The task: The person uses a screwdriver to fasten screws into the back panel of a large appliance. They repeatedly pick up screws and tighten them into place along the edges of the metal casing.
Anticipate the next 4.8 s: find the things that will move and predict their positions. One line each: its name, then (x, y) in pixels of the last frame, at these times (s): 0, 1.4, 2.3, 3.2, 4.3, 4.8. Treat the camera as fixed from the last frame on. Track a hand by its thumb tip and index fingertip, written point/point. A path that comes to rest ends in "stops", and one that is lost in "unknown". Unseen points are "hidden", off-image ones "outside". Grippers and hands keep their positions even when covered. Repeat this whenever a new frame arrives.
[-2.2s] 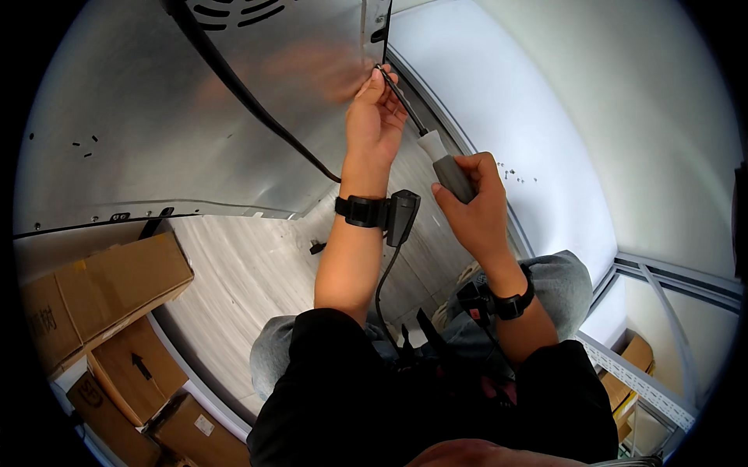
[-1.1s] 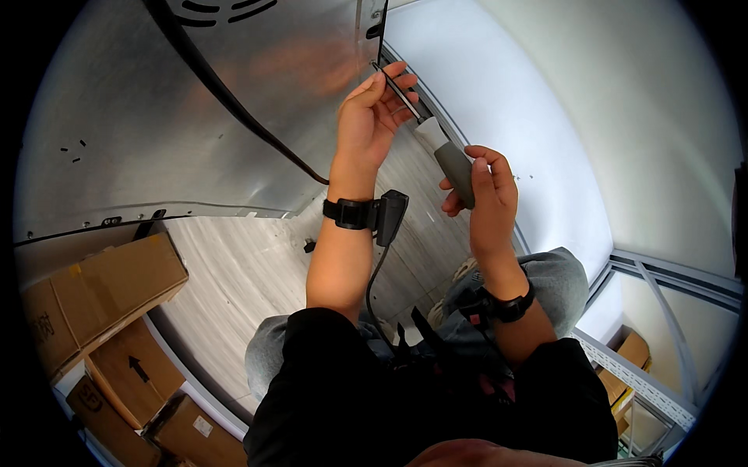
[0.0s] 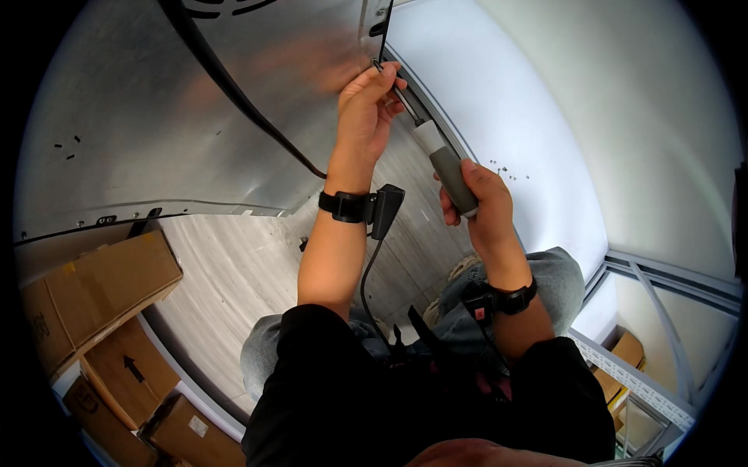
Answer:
gray and white screwdriver: (428, 137) (567, 148) (508, 184) (435, 148) (413, 154) (413, 156)
small metal screw: hidden hidden (462, 142) (368, 131) (369, 94) (378, 96)
left hand: (386, 66)/(397, 66) (475, 158)/(473, 150) (455, 143)/(461, 142) (364, 133)/(372, 133) (366, 101)/(375, 100) (376, 106)/(386, 108)
right hand: (470, 157)/(440, 180) (588, 166)/(579, 177) (522, 201)/(520, 194) (460, 163)/(461, 143) (426, 180)/(427, 174) (430, 176)/(424, 181)

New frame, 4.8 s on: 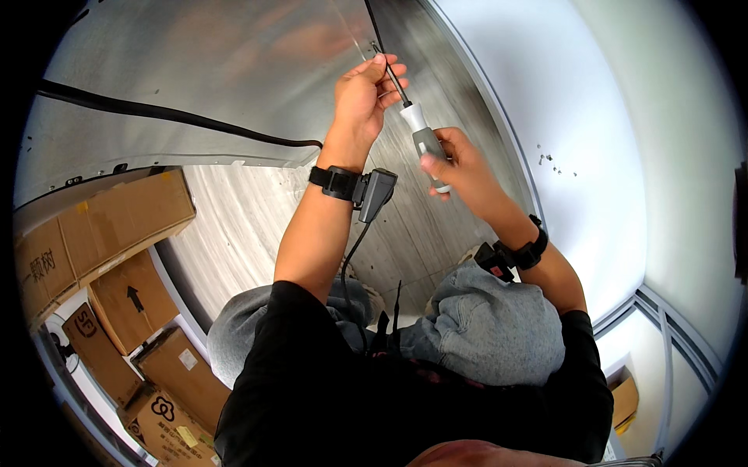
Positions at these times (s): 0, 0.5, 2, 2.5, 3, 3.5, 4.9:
gray and white screwdriver: (414, 118) (413, 116) (417, 111) (416, 108) (472, 134) (567, 191) (443, 159)
left hand: (378, 56)/(393, 60) (381, 59)/(396, 65) (384, 58)/(394, 62) (386, 58)/(387, 66) (447, 82)/(448, 91) (519, 146)/(523, 134) (304, 169)/(314, 160)
right hand: (429, 146)/(427, 151) (438, 137)/(419, 150) (442, 128)/(423, 147) (439, 130)/(418, 143) (479, 164)/(476, 148) (560, 209)/(563, 201) (468, 170)/(455, 148)

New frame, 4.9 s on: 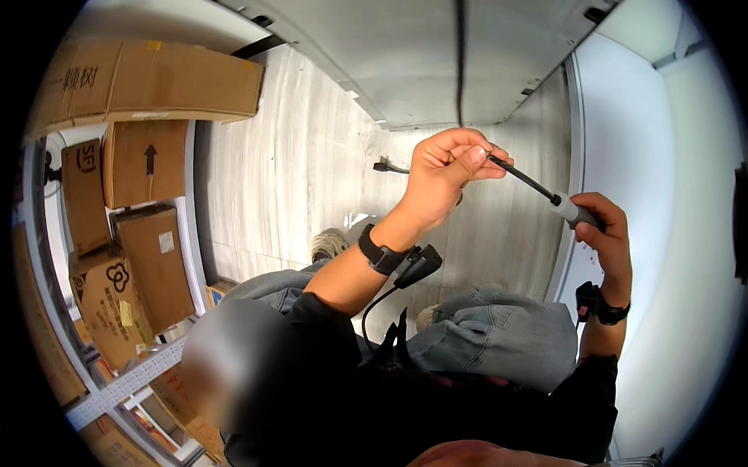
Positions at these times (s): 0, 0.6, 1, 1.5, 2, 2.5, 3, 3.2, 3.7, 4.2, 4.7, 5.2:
gray and white screwdriver: (561, 204) (368, 122) (360, 160) (321, 134) (312, 130) (320, 130) (317, 128) (318, 125) (313, 129) (326, 128) (320, 129) (329, 135)
small metal screw: (486, 153) (295, 53) (339, 67) (328, 38) (295, 44) (304, 41) (299, 43) (294, 45) (303, 42) (304, 43) (297, 44) hidden
left hand: (477, 145)/(489, 144) (288, 54)/(304, 52) (328, 64)/(345, 67) (321, 43)/(338, 44) (317, 49)/(341, 52) (321, 45)/(341, 57) (327, 49)/(341, 64) (318, 50)/(339, 61) (323, 55)/(337, 63) (330, 57)/(339, 62) (330, 56)/(326, 70) (316, 61)/(331, 75)
right hand: (576, 223)/(572, 202) (383, 155)/(398, 140) (347, 198)/(375, 181) (308, 168)/(333, 159) (303, 160)/(322, 153) (313, 165)/(325, 169) (319, 161)/(316, 169) (338, 153)/(308, 165) (310, 166)/(324, 161) (322, 155)/(329, 157) (311, 167)/(316, 158) (328, 192)/(339, 176)

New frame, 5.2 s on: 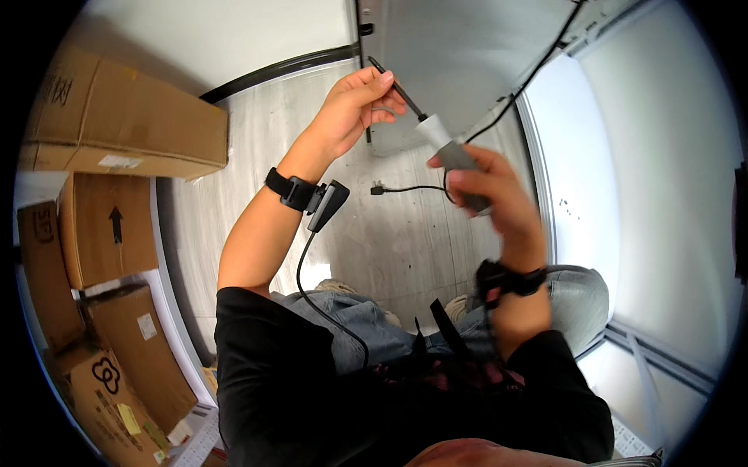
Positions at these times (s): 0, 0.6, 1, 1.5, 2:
gray and white screwdriver: (434, 132) (618, 193) (584, 232) (575, 226) (570, 194)
small metal screw: hidden hidden (552, 199) (547, 180) (538, 150)
left hand: (390, 75)/(398, 89) (547, 203)/(545, 197) (550, 203)/(547, 195) (556, 174)/(558, 178) (532, 145)/(540, 148)
right hand: (450, 175)/(437, 168) (622, 222)/(619, 206) (581, 250)/(583, 238) (576, 245)/(577, 232) (579, 212)/(578, 195)

